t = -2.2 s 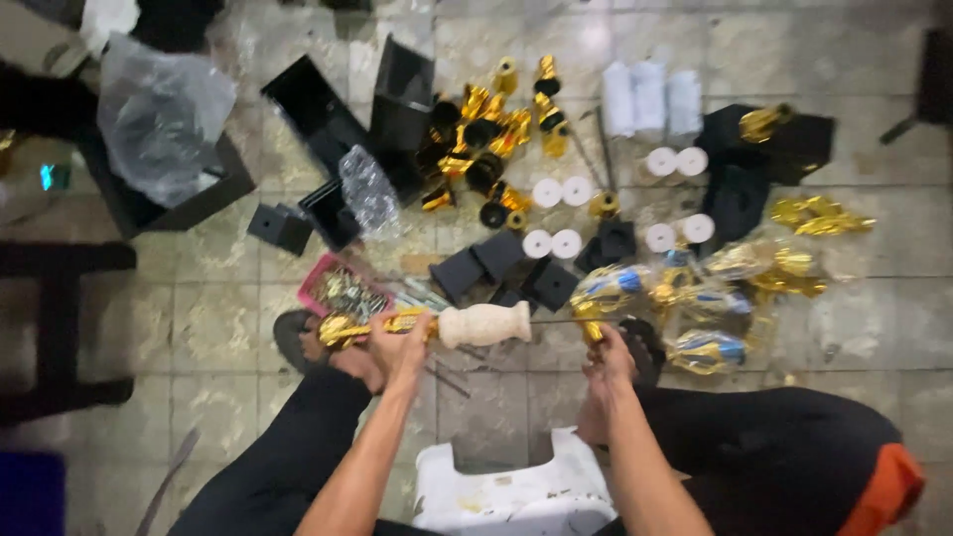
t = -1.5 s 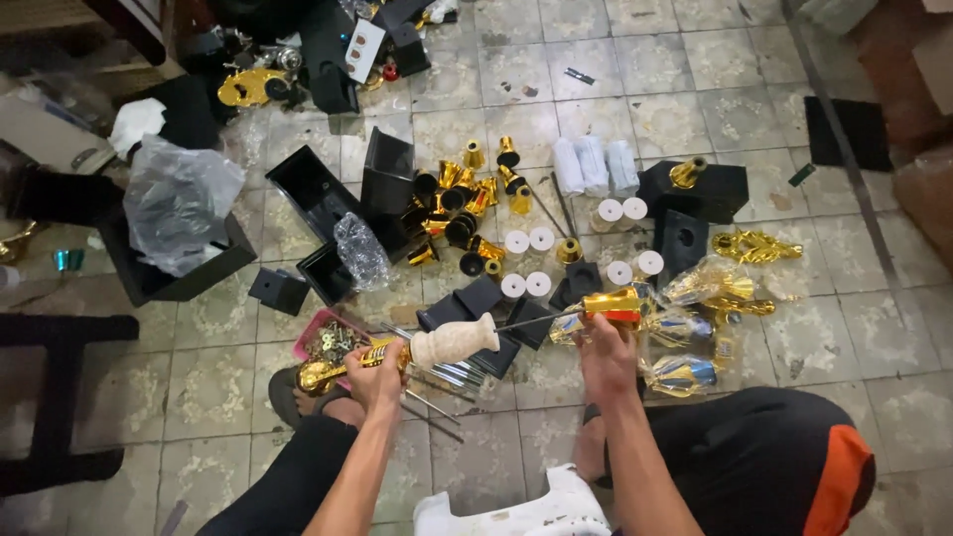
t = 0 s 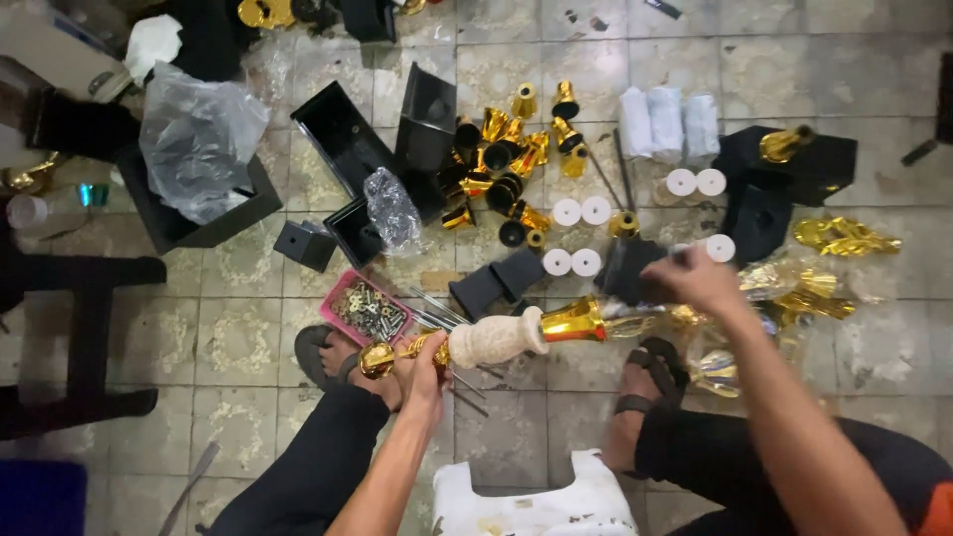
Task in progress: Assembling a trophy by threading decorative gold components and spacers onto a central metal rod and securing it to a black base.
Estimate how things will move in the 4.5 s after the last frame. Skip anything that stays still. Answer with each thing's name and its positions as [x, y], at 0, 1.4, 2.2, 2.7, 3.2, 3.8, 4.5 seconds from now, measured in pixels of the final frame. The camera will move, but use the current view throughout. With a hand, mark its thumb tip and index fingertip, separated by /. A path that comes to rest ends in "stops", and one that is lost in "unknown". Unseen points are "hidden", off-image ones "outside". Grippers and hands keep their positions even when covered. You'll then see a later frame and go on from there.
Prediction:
trophy stem with gold top, marble spacer and rod: [459, 345] [471, 365] [370, 367] [397, 366] [423, 364] [428, 359] [415, 343]
gold cone spacer: [573, 320] [529, 348] [331, 386] hidden hidden [489, 348] [491, 334]
large hollow black trophy base: [633, 270] [615, 316] [177, 415] [277, 404] [521, 360] [556, 345] [558, 346]
small black square base insert: hidden hidden [634, 261] [624, 260] [681, 208] [629, 372] [602, 367]
left hand: [444, 330]/[426, 338] [456, 349]/[451, 359] [369, 350]/[390, 340] [387, 358]/[402, 342] [406, 349]/[429, 347] [411, 350]/[415, 354] [395, 332]/[392, 342]
right hand: [643, 270]/[667, 264] [566, 385]/[562, 365] [620, 294]/[637, 283] [617, 276]/[630, 265] [659, 246]/[694, 198] [629, 448]/[634, 319] [613, 447]/[606, 368]

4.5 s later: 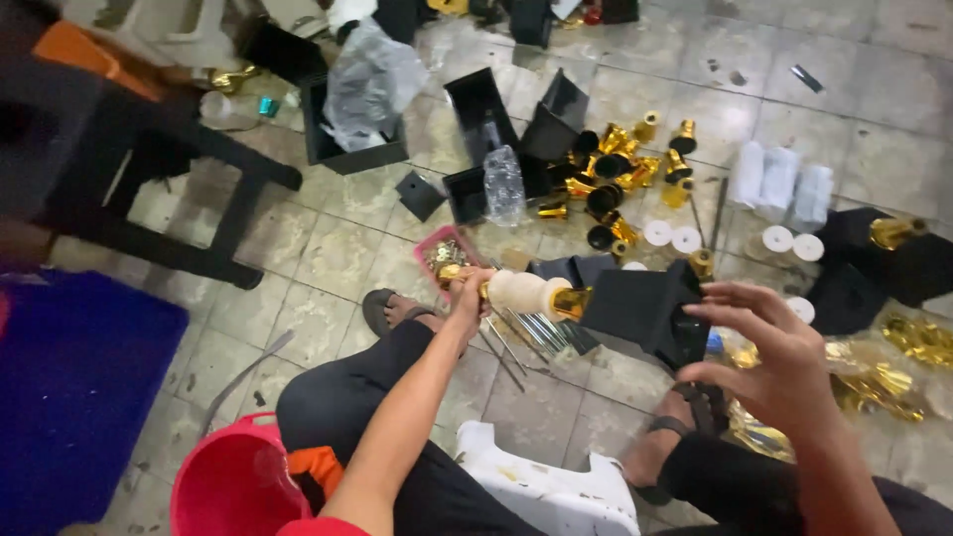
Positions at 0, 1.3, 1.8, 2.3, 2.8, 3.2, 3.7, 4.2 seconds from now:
trophy stem with gold top, marble spacer and rod: [503, 289] [503, 311] [511, 302] [514, 304] [514, 306] [519, 303] [518, 311] [536, 316]
gold cone spacer: [570, 302] [552, 323] [577, 315] [581, 317] [586, 316] [592, 314] [591, 329] [613, 336]
large hollow black trophy base: [640, 313] [623, 333] [647, 330] [651, 332] [654, 329] [660, 326] [656, 343] [684, 357]
small black square base insert: [688, 317] [668, 341] [693, 338] hidden hidden hidden hidden hidden
left hand: [490, 274]/[484, 282] [498, 292]/[489, 298] [503, 286]/[491, 293] [507, 286]/[498, 292] [509, 290]/[498, 292] [515, 288]/[501, 294] [515, 295]/[506, 303] [531, 299]/[524, 311]
right hand: [680, 379]/[695, 312] [653, 378]/[665, 309] [685, 350]/[689, 325] [681, 338]/[688, 341] [686, 349]/[686, 335] [696, 330]/[696, 331] [689, 358]/[691, 352] [716, 376]/[728, 381]

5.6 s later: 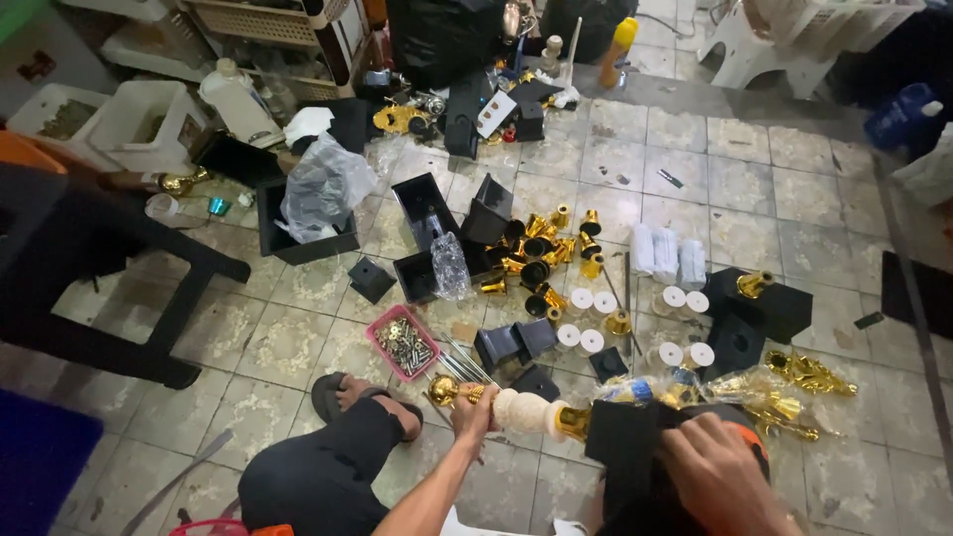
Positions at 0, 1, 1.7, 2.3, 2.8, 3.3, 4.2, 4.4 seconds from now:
trophy stem with gold top, marble spacer and rod: [503, 406] [510, 408] [512, 417] [499, 395] [516, 417] [515, 394] [521, 416] [522, 423]
gold cone spacer: [575, 421] [591, 425] [589, 436] [595, 431] [595, 439] [621, 423] [606, 429] [606, 438]
large hollow black trophy base: [628, 438] [646, 442] [645, 460] [661, 456] [652, 465] [693, 453] [666, 438] [665, 459]
left hand: [494, 388]/[484, 391] [503, 387]/[489, 390] [506, 395]/[492, 397] [484, 374]/[468, 371] [514, 397]/[499, 412] [496, 373]/[479, 369] [511, 395]/[500, 398] [516, 402]/[507, 405]
right hand: [665, 455]/[666, 454] [688, 464]/[678, 453] [681, 474]/[676, 458] [692, 465]/[688, 473] [700, 480]/[689, 469] [716, 462]/[706, 452] [701, 469]/[702, 461] [709, 481]/[697, 453]

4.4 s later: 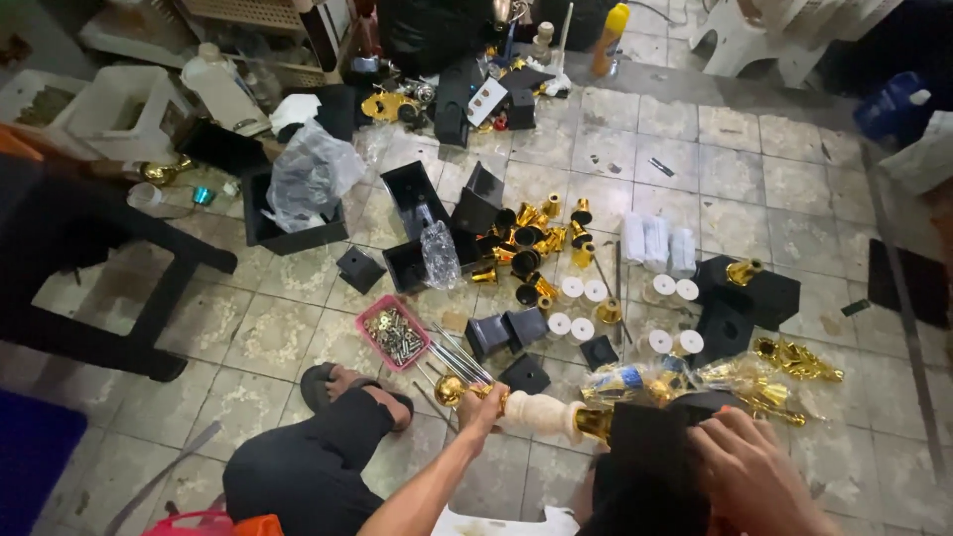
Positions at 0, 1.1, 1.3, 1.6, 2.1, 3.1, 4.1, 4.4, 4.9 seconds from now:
trophy stem with gold top, marble spacer and rod: [511, 409] [511, 407] [513, 401] [520, 421] [503, 384] [504, 395] [514, 413] [515, 418] [513, 407]
large hollow black trophy base: [652, 442] [650, 441] [656, 422] [658, 450] [658, 425] [672, 447] [668, 453] [645, 459] [671, 444]
left hand: [505, 389]/[496, 392] [504, 386]/[498, 394] [505, 385]/[497, 389] [516, 404]/[504, 410] [490, 364]/[482, 365] [490, 374]/[478, 374] [505, 389]/[494, 394] [516, 399]/[503, 407] [505, 383]/[492, 386]
right hand: [695, 463]/[684, 436] [688, 476]/[675, 445] [685, 445]/[696, 460] [698, 477]/[690, 450] [690, 432]/[693, 445] [703, 452]/[690, 444] [703, 473]/[701, 467] [698, 488]/[676, 463] [706, 473]/[703, 467]

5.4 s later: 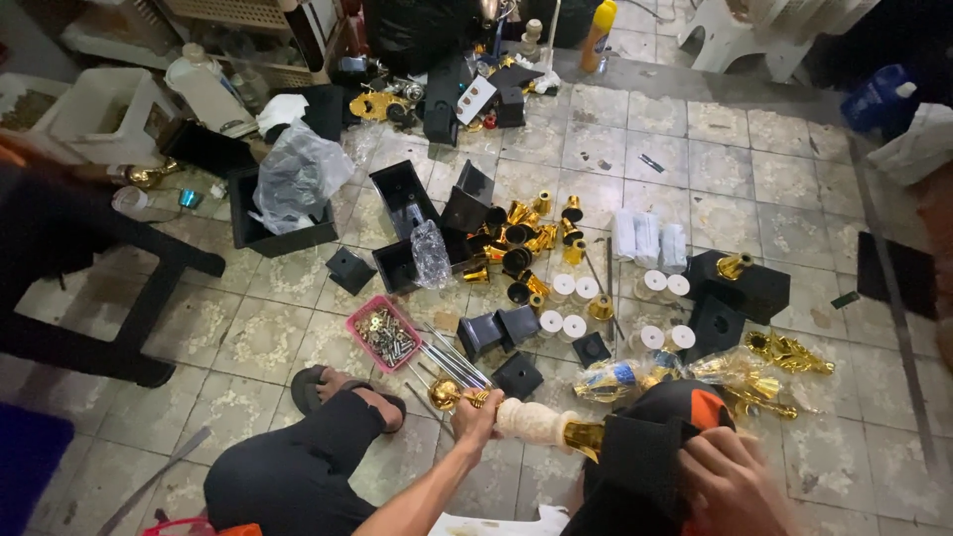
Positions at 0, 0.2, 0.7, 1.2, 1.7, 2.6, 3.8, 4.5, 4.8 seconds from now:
trophy stem with gold top, marble spacer and rod: [503, 415] [505, 406] [501, 412] [480, 417] [446, 427] [437, 397] [451, 402] stops
gold cone spacer: [584, 438] [577, 422] [566, 421] [524, 411] [505, 414] [487, 372] [511, 370] [510, 371] [522, 367]
large hollow black trophy base: [642, 457] [637, 428] [619, 416] [561, 393] [580, 397] [519, 331] hidden hidden [553, 326]
left hand: [500, 392]/[489, 395] [501, 386]/[492, 389] [497, 392]/[486, 403] [476, 395]/[477, 404] [437, 403]/[437, 415] [416, 384]/[420, 394] [429, 394]/[434, 403] [430, 395]/[432, 404] [432, 388]/[436, 397]
right hand: [693, 480]/[675, 461] [669, 459]/[667, 451] [655, 451]/[652, 433] [577, 407]/[584, 395] [478, 345]/[482, 340] [389, 333]/[387, 333] [384, 347]/[391, 339] [379, 344]/[386, 341] [408, 316]/[407, 317]

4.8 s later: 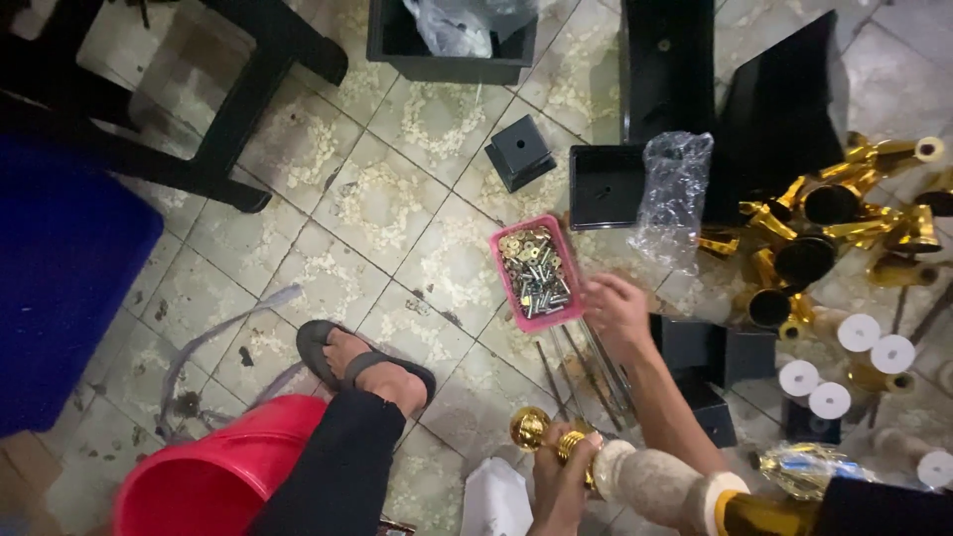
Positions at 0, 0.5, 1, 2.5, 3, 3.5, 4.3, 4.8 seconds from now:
trophy stem with gold top, marble spacer and rod: [618, 471] [622, 427] [655, 447] [639, 403] [637, 403] stops
gold cone spacer: [767, 517] [716, 504] [719, 483] [717, 418] [725, 423] [700, 429] [698, 430] [692, 426]
large hollow black trophy base: [882, 509] outside [813, 532] [823, 437] [826, 445] [793, 460] [787, 458] [780, 455]
small black square base insert: hidden hidden outside [864, 451] [874, 463] [828, 477] [821, 475] [813, 471]
left hand: [594, 435]/[588, 436] [608, 398]/[603, 397] [655, 424]/[648, 430] [643, 386]/[617, 388] [644, 386]/[622, 389] [642, 388]/[624, 391] stops
right hand: [586, 283]/[581, 277] outside outside outside outside outside outside outside

